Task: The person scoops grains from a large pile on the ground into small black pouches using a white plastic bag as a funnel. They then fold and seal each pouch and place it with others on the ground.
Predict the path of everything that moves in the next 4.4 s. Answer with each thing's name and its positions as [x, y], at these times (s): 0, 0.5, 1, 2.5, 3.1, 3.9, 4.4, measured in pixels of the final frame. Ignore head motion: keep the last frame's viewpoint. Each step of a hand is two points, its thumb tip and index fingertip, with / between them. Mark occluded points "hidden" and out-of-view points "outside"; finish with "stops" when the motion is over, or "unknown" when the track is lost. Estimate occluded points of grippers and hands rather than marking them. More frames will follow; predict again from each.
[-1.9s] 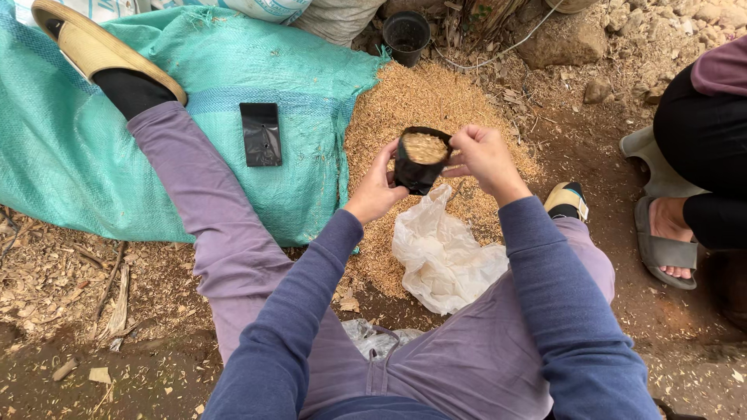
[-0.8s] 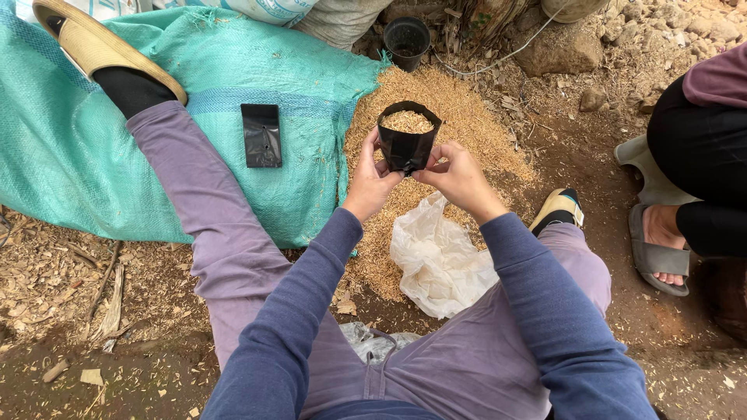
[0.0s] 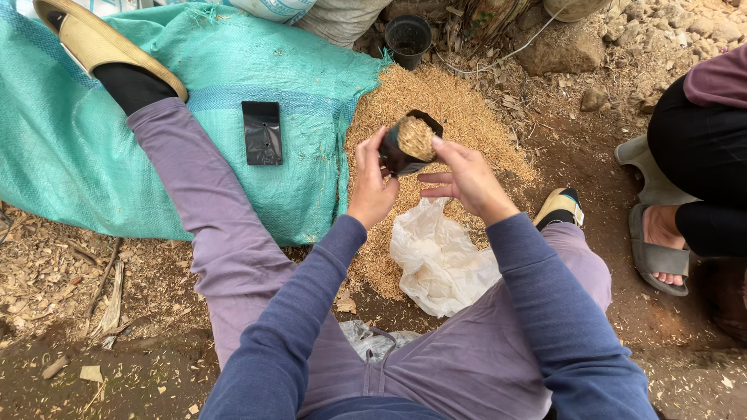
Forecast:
black pouch filled with grain: [411, 142] [421, 185] [421, 187] [384, 163] [412, 181] [417, 187] [427, 192]
left hand: [390, 177]/[383, 125] [389, 172]/[404, 161] [394, 164]/[417, 177] [362, 158]/[392, 155] [389, 174]/[417, 166] [393, 173]/[418, 177] [396, 175]/[420, 181]
right hand: [441, 145]/[429, 149] [436, 156]/[422, 165] [433, 161]/[427, 163] [433, 159]/[431, 154] [423, 161]/[422, 150] [435, 172]/[438, 160] [440, 170]/[436, 170]

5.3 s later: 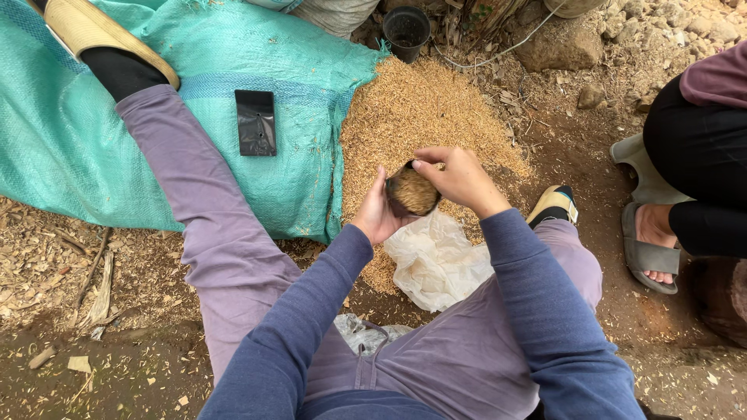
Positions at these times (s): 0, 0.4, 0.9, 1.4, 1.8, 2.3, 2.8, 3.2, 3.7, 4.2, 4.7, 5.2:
black pouch filled with grain: [412, 190] [410, 181] [375, 160] [356, 146] [350, 143] [353, 162] [346, 194] [334, 195] [348, 189] [362, 202] [365, 200] [362, 189]
white plastic bag: [437, 259] [437, 259] [437, 259] [422, 214] [418, 211] [407, 220] [408, 211] [424, 259] stops
left hand: [382, 163]/[417, 170] [385, 169]/[411, 169] [350, 153]/[381, 151] [333, 134]/[338, 122] [323, 132]/[338, 127] [332, 146]/[341, 139] [322, 171]/[347, 172] [307, 170]/[337, 173] [322, 171]/[349, 170] [343, 179]/[378, 191] [338, 178]/[370, 186] [337, 184]/[356, 177]
right hand: [416, 164]/[416, 151] [417, 160]/[419, 146] [415, 216]/[418, 216] [376, 217]/[373, 196] [366, 211]/[363, 192] [390, 179]/[391, 168] [364, 203]/[367, 177] [355, 245]/[361, 222] [371, 181]/[380, 193] [377, 183]/[383, 184] [377, 177]/[379, 179] [386, 159]/[391, 171]

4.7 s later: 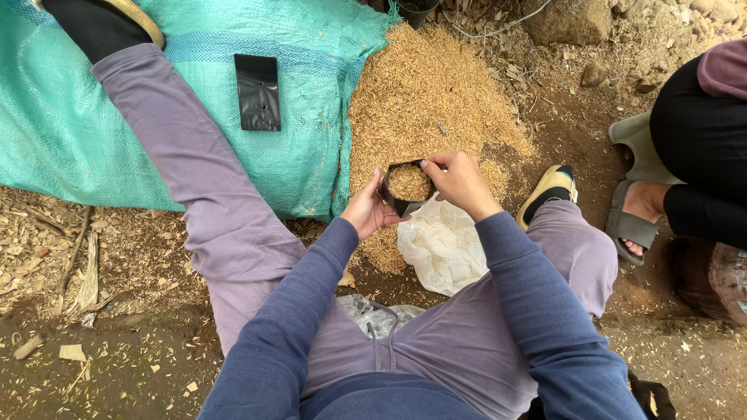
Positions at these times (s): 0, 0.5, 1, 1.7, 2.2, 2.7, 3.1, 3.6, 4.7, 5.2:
black pouch filled with grain: [406, 186] [402, 174] [402, 188] [440, 173] outside outside outside hidden hidden hidden
stack of flat black pouches: [258, 92] [258, 92] [258, 92] [258, 92] [258, 92] [258, 92] [258, 92] [258, 92] [320, 103] [360, 143]
left hand: [378, 163]/[406, 170] [377, 169]/[394, 161] [384, 166]/[402, 168] [384, 182]/[382, 207] [394, 224]/[404, 189] [401, 223]/[406, 200] [406, 221]/[410, 204] [396, 184]/[423, 162] [330, 97]/[341, 94] [361, 148]/[366, 126]
right hand: [424, 163]/[422, 165] [434, 144]/[435, 156] [418, 166]/[414, 165] [465, 162]/[452, 167] outside outside outside outside [403, 139]/[404, 120] [374, 166]/[376, 152]

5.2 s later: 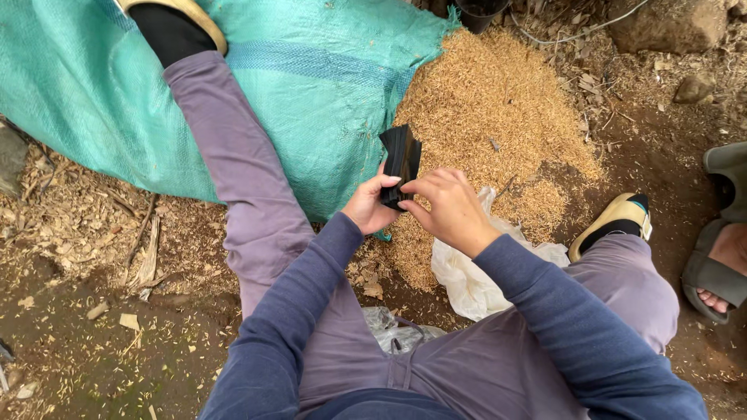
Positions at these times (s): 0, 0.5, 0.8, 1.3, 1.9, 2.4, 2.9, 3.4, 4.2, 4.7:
stack of flat black pouches: [398, 166] [397, 165] [395, 165] [396, 165] [391, 168] [395, 171] [398, 173] [404, 183] [330, 118] [328, 147]
empty black pouch: hidden hidden hidden hidden [406, 170] [410, 170] [411, 173] [417, 183] [511, 154] [487, 184]
left hand: [394, 180]/[403, 154] [395, 178]/[390, 148] [396, 178]/[387, 149] [398, 180]/[386, 151] [395, 188]/[400, 154] [398, 191]/[408, 163] [398, 192]/[412, 170] [402, 195]/[417, 178] [366, 149]/[331, 106] [473, 167]/[464, 150]
right hand: [403, 205]/[407, 191] [405, 201]/[407, 193] [406, 201]/[407, 194] [409, 200]/[410, 196] [420, 189]/[425, 188] [411, 194]/[416, 182] [421, 183]/[424, 170] [432, 184]/[443, 179] [517, 166]/[530, 165] [499, 214]/[517, 222]

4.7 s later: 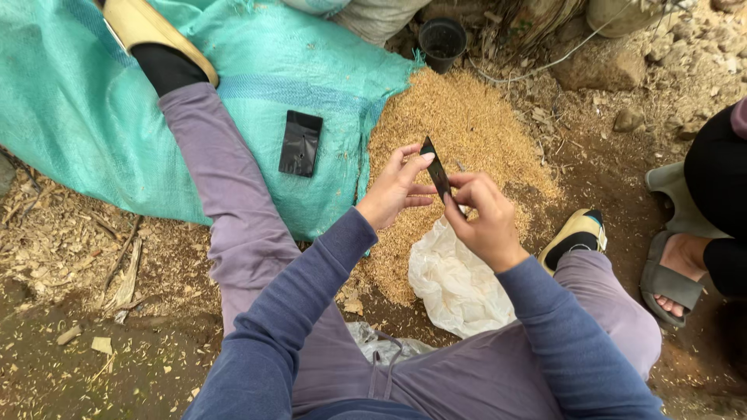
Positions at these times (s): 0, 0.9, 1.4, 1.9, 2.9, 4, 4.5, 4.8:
empty black pouch: [438, 173] [449, 192] [447, 192] [445, 188] [444, 189] [441, 179] [437, 186] [427, 190]
left hand: [425, 159]/[420, 151] [429, 154]/[441, 157] [424, 156]/[445, 161] [421, 159]/[446, 158] [426, 171]/[443, 157] [434, 189]/[445, 159] [421, 190]/[432, 163] [415, 190]/[427, 175]
right hand: [447, 194]/[461, 199] [457, 215]/[473, 218] [457, 217]/[473, 220] unknown

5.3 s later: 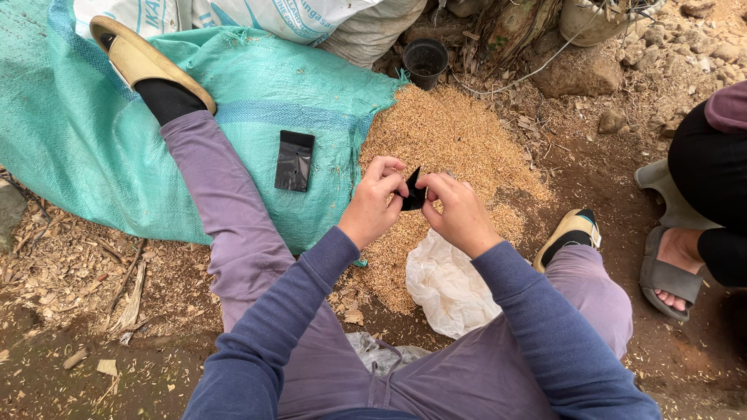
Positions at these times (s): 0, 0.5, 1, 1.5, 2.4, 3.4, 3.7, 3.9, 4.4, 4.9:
empty black pouch: [413, 192] [412, 192] [409, 194] [414, 195] [414, 191] [426, 194] [431, 195] [433, 198] [431, 203] [427, 203]
left hand: [399, 196]/[399, 193] [401, 189]/[398, 188] [397, 192]/[400, 182] [398, 193]/[402, 183] [393, 190]/[396, 179] [406, 200]/[415, 178] [413, 202]/[422, 180] [418, 202]/[426, 188] [413, 202]/[414, 195] [411, 204]/[414, 196]
right hand: [424, 202]/[422, 189] [428, 201]/[427, 194] [432, 203]/[433, 201] [438, 202]/[440, 203] [444, 200]/[445, 203] [446, 203]/[430, 186] [449, 209]/[440, 187] [448, 209]/[437, 188] [447, 213]/[433, 198] [443, 210]/[432, 201]

